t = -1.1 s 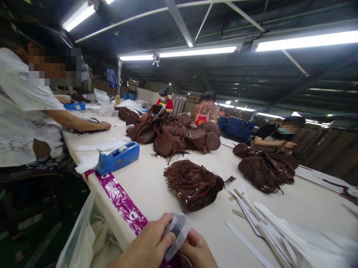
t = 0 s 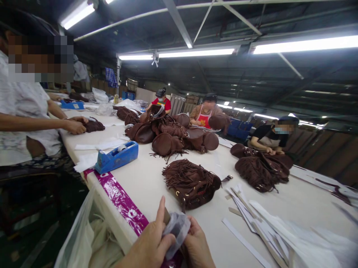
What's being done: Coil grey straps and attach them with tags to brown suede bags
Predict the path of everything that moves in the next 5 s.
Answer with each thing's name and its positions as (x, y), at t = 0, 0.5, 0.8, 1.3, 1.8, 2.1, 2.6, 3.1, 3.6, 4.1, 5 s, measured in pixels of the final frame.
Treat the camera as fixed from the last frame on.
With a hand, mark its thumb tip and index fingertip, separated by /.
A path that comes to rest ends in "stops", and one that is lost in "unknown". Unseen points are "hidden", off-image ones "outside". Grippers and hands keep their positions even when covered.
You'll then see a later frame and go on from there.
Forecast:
coiled grey strap: (177, 232) (171, 226) (175, 222) (176, 220) (180, 220) (179, 227) (176, 226) (176, 226) (179, 226) (176, 224) (176, 223)
white and tan cardboard tag strip: (169, 221) (166, 222) (169, 224) (176, 232) (182, 229) (178, 229) (182, 233) (186, 238) (178, 222) (179, 222) hidden
left hand: (168, 234)/(162, 198) (165, 228)/(158, 197) (167, 227)/(166, 206) (169, 228)/(169, 205) (172, 227)/(177, 217) (172, 241)/(182, 226) (172, 237)/(180, 218) (173, 235)/(181, 219) (176, 238)/(180, 238) (176, 243)/(180, 239) (176, 243)/(181, 238)
right hand: (170, 231)/(178, 222) (168, 225)/(178, 217) (174, 222)/(180, 215) (180, 219)/(180, 212) (189, 248)/(188, 239) (192, 245)/(187, 250) (194, 233)/(185, 238) (202, 241)/(196, 248) (188, 261)/(184, 266) (186, 229)/(185, 237) (183, 221)/(178, 227)

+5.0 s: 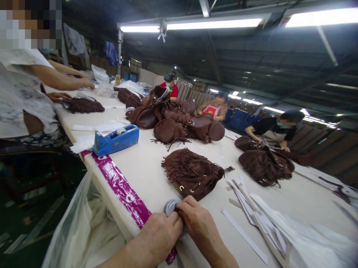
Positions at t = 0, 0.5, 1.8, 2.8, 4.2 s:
coiled grey strap: (175, 211) (174, 205) (181, 214) (180, 213) (182, 210)
left hand: (174, 230)/(179, 225) (178, 230)/(179, 214) (179, 226)/(183, 229) (174, 224)/(179, 217) (175, 219)/(182, 220)
right hand: (183, 210)/(177, 215) (183, 211)/(175, 212) (192, 247)/(186, 250) (185, 214)/(181, 211) (192, 225)/(183, 228)

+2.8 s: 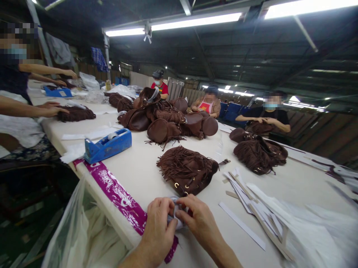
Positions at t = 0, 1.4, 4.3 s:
coiled grey strap: (175, 211) (177, 207) (197, 204)
white and tan cardboard tag strip: (178, 221) (179, 220) (199, 207)
left hand: (170, 222)/(175, 215) (171, 218)/(178, 218) (203, 210)/(198, 214)
right hand: (180, 212)/(176, 209) (187, 221)/(179, 225) outside

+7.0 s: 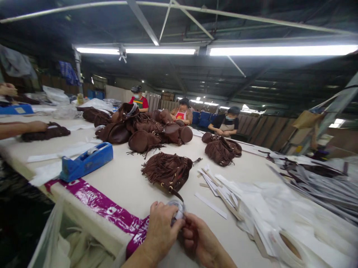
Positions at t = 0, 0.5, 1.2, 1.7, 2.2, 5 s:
coiled grey strap: (176, 211) (180, 213) (186, 226) (170, 214) (155, 202) hidden
brown fringed suede bag: (167, 172) (167, 172) (167, 172) (167, 171) (161, 166) (161, 166)
left hand: (179, 219)/(179, 220) (185, 226)/(179, 215) (159, 200)/(163, 202) (156, 193)/(163, 194) (155, 194)/(154, 197) (236, 220)/(239, 225)
right hand: (183, 213)/(186, 223) (184, 214)/(179, 216) (192, 219)/(192, 213) unknown

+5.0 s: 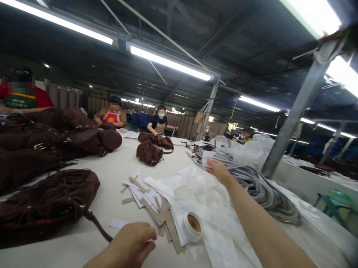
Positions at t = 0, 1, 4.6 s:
small translucent plastic sleeve: (208, 158) hidden outside
left hand: (149, 243)/(153, 247) (159, 199)/(162, 194) outside
right hand: (206, 160)/(205, 161) (179, 190)/(178, 194) unknown

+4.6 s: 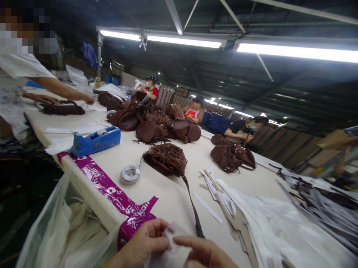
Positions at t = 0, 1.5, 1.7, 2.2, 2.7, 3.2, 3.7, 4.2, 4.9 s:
small translucent plastic sleeve: (169, 252) (146, 229) (146, 227) (132, 243) (136, 247) (133, 247) (134, 249) (137, 251) (143, 248)
left hand: (172, 245)/(170, 232) (152, 220)/(143, 225) (156, 218)/(154, 226) (146, 230)/(138, 234) (146, 240)/(142, 243) (143, 239)/(140, 244) (146, 237)/(143, 246) (147, 244)/(147, 250) (154, 238)/(152, 247)

